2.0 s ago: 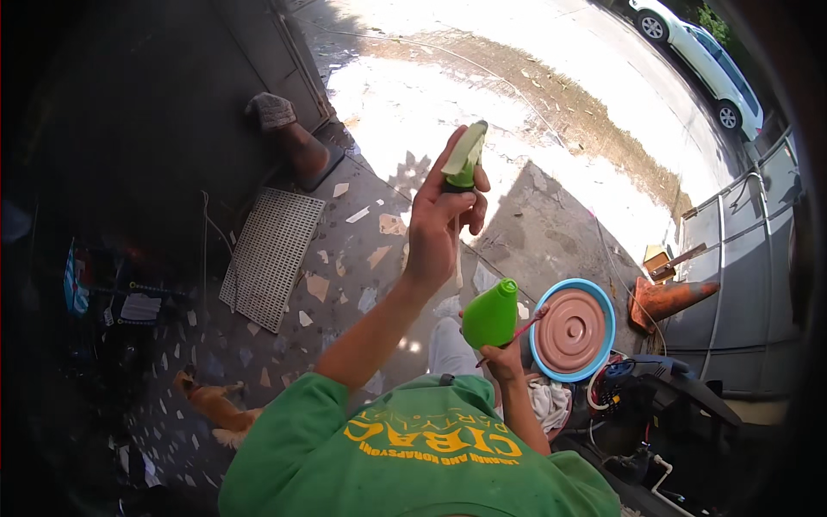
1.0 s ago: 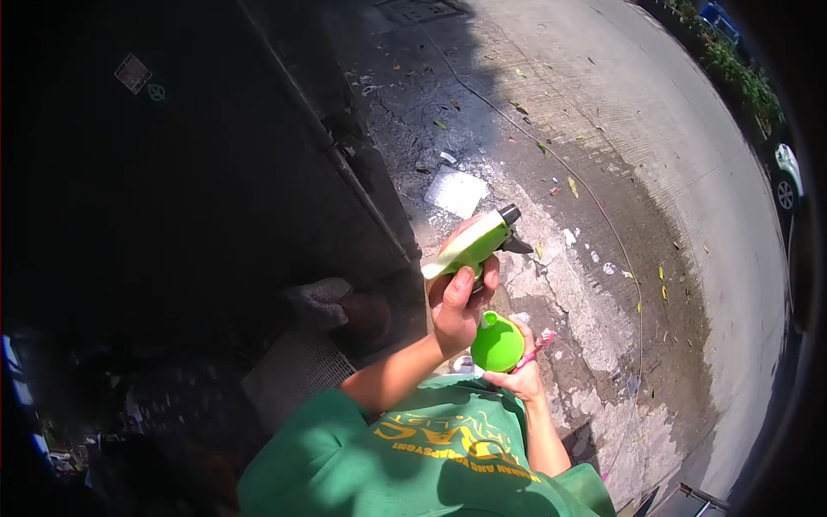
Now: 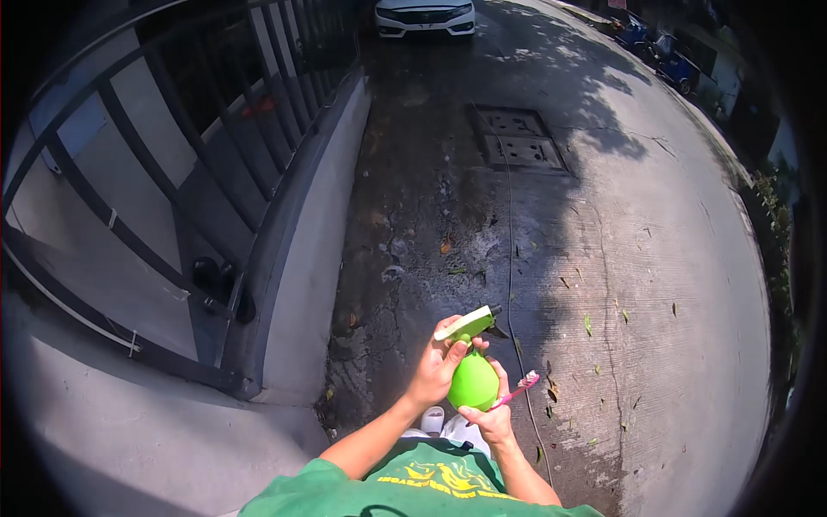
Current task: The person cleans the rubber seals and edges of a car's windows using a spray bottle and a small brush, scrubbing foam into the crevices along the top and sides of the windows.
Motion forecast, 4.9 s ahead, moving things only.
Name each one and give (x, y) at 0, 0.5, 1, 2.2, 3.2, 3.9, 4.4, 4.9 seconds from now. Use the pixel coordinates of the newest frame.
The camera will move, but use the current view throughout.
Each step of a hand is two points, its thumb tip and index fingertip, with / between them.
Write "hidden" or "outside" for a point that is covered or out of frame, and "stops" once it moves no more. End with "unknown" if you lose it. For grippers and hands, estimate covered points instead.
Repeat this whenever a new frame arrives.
green spray bottle: (473, 380) (487, 147) (451, 72) (404, 11) (375, 3) (363, 4) (358, 4) (354, 1)
green trigger spray head: (469, 324) (474, 119) (441, 55) (395, 6) outside (360, 4) stops
pink toothbrush: (516, 392) (483, 172) (459, 92) hidden (380, 5) (378, 16) (374, 12) (366, 6)
left hand: (464, 341)/(469, 321) (476, 122)/(483, 131) (441, 56)/(449, 59) (397, 6)/(399, 8) outside/(372, 1) (362, 4)/(362, 5) (356, 5)/(356, 6) (357, 1)/(356, 1)
right hand: (460, 411)/(489, 361) (475, 168)/(499, 151) (464, 79)/(451, 83) (406, 14)/(405, 15) (378, 3)/(373, 8) (377, 15)/(377, 18) (373, 11)/(373, 13) (367, 5)/(367, 7)

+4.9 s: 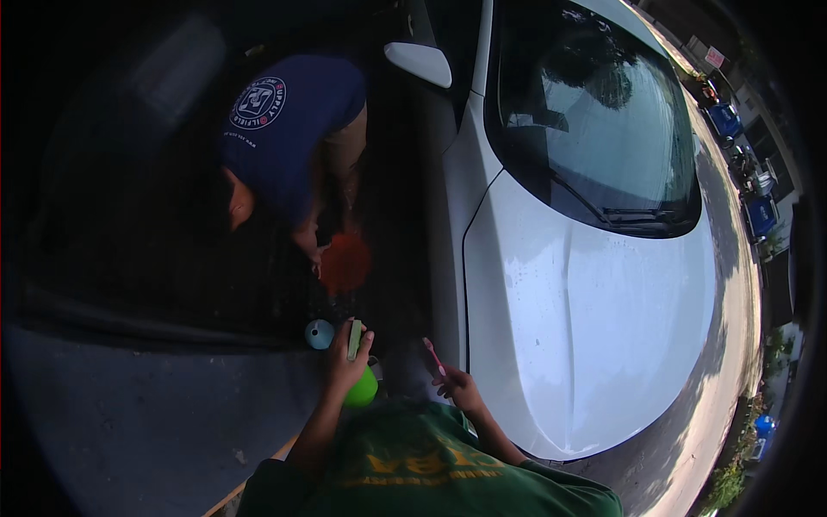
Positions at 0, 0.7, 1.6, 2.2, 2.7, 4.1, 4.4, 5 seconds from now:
green spray bottle: (360, 384) (456, 108) (459, 2) outside outside outside outside outside
green trigger spray head: (354, 340) (470, 72) outside outside outside outside outside outside
pink toothbrush: (437, 362) (465, 207) (512, 104) (507, 53) (536, 20) outside outside outside
left hand: (369, 334)/(362, 330) (483, 74)/(476, 80) outside outside outside outside outside outside
right hand: (443, 375)/(438, 366) (461, 218)/(461, 213) (501, 106)/(505, 106) (508, 60)/(512, 55) (540, 29)/(541, 24) outside stops

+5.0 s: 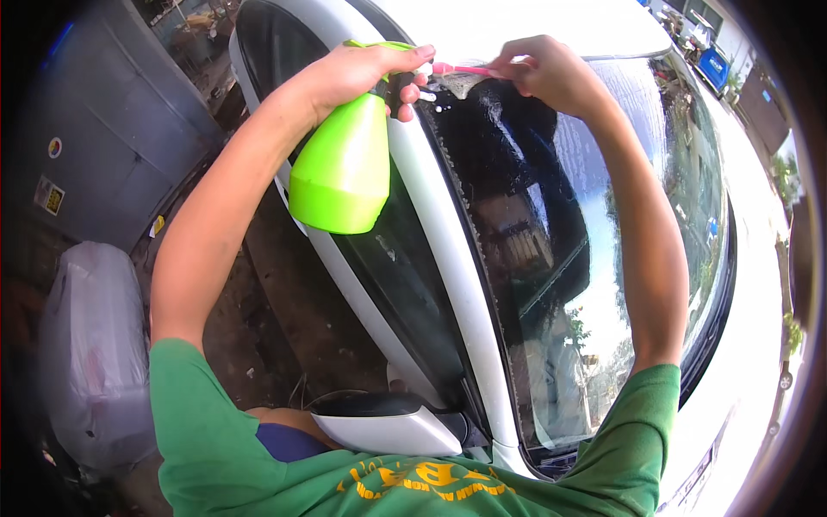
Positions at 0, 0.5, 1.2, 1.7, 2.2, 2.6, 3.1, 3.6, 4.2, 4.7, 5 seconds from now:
green spray bottle: (341, 165) (308, 175) (322, 218) (297, 232) (416, 154) (469, 108) (505, 91) (507, 82) (321, 169) (298, 192) (316, 179)
green trigger spray head: (388, 52) (345, 57) (364, 95) (342, 107) (481, 49) (523, 31) (554, 27) (549, 15) (377, 57) (338, 68) (330, 68)
pink toothbrush: (465, 70) (522, 64) (464, 70) (584, 68) (555, 69) (602, 66) (601, 65) (583, 58) (522, 60) (467, 72) (454, 71)
left hand: (437, 52)/(423, 85) (399, 42)/(399, 77) (403, 84)/(405, 124) (389, 90)/(394, 128) (518, 36)/(505, 75) (558, 32)/(543, 56) (584, 27)/(564, 44) (588, 19)/(571, 35) (431, 39)/(416, 74) (384, 44)/(382, 81) (374, 40)/(383, 75)
right hand: (525, 66)/(515, 64) (541, 65)/(539, 63) (523, 56)/(527, 62) (590, 64)/(597, 69) (585, 66)/(595, 73) (610, 67)/(616, 75) (630, 72)/(634, 82) (621, 70)/(623, 77) (557, 61)/(568, 70) (506, 61)/(501, 59) (496, 77)/(482, 64)

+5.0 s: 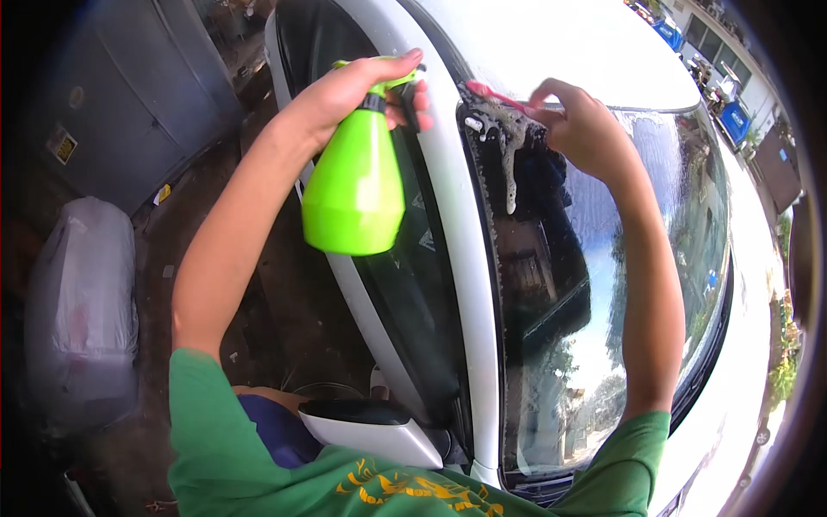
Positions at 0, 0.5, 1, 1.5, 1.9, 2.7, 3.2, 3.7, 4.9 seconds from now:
green spray bottle: (354, 184) (383, 149) (322, 138) (359, 194) (352, 193) (338, 235) (352, 231) (363, 224) (344, 205)
green trigger spray head: (388, 74) (419, 56) (349, 53) (416, 96) (402, 89) (391, 111) (404, 107) (415, 100) (407, 91)
pink toothbrush: (501, 100) (498, 79) (510, 112) (493, 156) (472, 140) (506, 192) (495, 166) (483, 125) (465, 151)
left hand: (438, 56)/(438, 92) (445, 35)/(449, 70) (384, 33)/(397, 63) (451, 84)/(449, 118) (440, 80)/(435, 110) (433, 104)/(424, 135) (440, 106)/(428, 134) (453, 104)/(439, 128) (456, 94)/(437, 118)
right hand: (541, 113)/(529, 98) (535, 114)/(515, 84) (537, 133)/(527, 110) (512, 193)/(515, 196) (477, 175)/(472, 171) (528, 235)/(516, 199) (517, 226)/(518, 192) (472, 193)/(487, 181) (463, 206)/(485, 175)

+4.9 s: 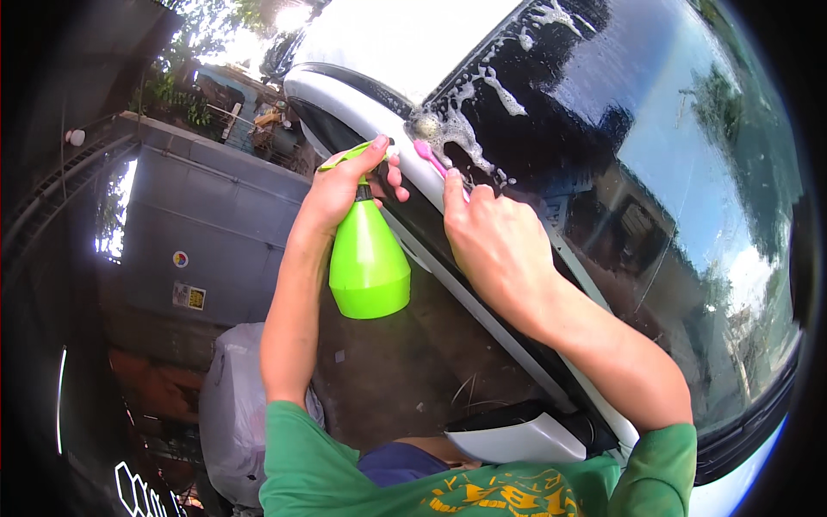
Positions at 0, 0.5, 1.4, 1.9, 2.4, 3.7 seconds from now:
green spray bottle: (368, 258) (365, 261) (360, 288) (361, 286) (367, 275) (400, 342)
green trigger spray head: (358, 156) (344, 154) (339, 184) (342, 182) (343, 167) (384, 234)
pink toothbrush: (434, 162) (429, 153) (428, 149) (423, 126) (430, 154) (550, 290)
left hand: (388, 130)/(399, 154) (372, 134)/(384, 153) (370, 167)/(382, 179) (367, 172)/(378, 184) (373, 149)/(384, 163) (419, 221)/(430, 234)
right hand: (464, 205)/(468, 166) (463, 205)/(467, 177) (464, 212)/(452, 157) (458, 194)/(453, 156) (457, 202)/(457, 163) (584, 346)/(573, 295)

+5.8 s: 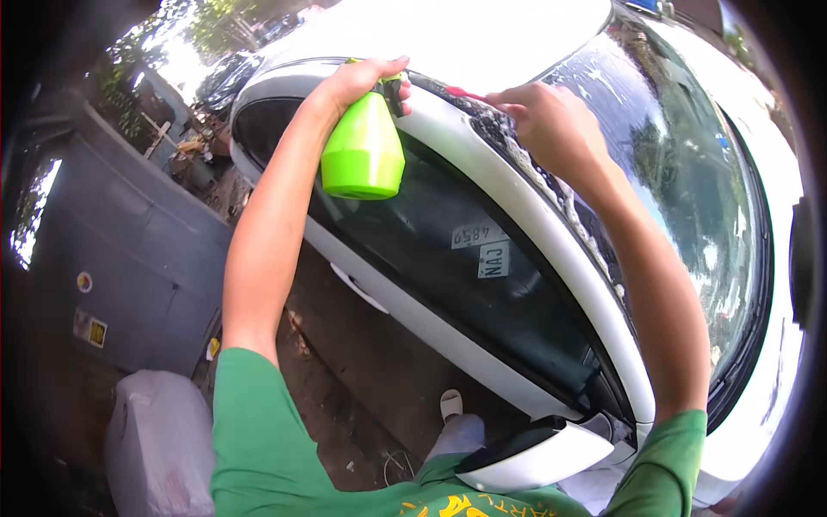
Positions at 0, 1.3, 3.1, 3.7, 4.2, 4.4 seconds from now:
green spray bottle: (363, 146) (367, 99) (328, 95) (294, 168) (306, 178) (309, 182)
green trigger spray head: (380, 70) (402, 39) (344, 25) (317, 97) (327, 116) (333, 116)
pink toothbrush: (474, 97) (591, 97) (476, 100) (505, 128) (515, 133) (495, 118)
left hand: (407, 58)/(405, 80) (424, 29)/(429, 58) (359, 3)/(371, 28) (331, 80)/(350, 107) (338, 105)/(359, 127) (346, 104)/(369, 130)
right hand: (531, 122)/(508, 108) (618, 98)/(619, 104) (519, 101)/(517, 103) (544, 133)/(550, 143) (546, 147)/(558, 170) (529, 137)/(544, 160)

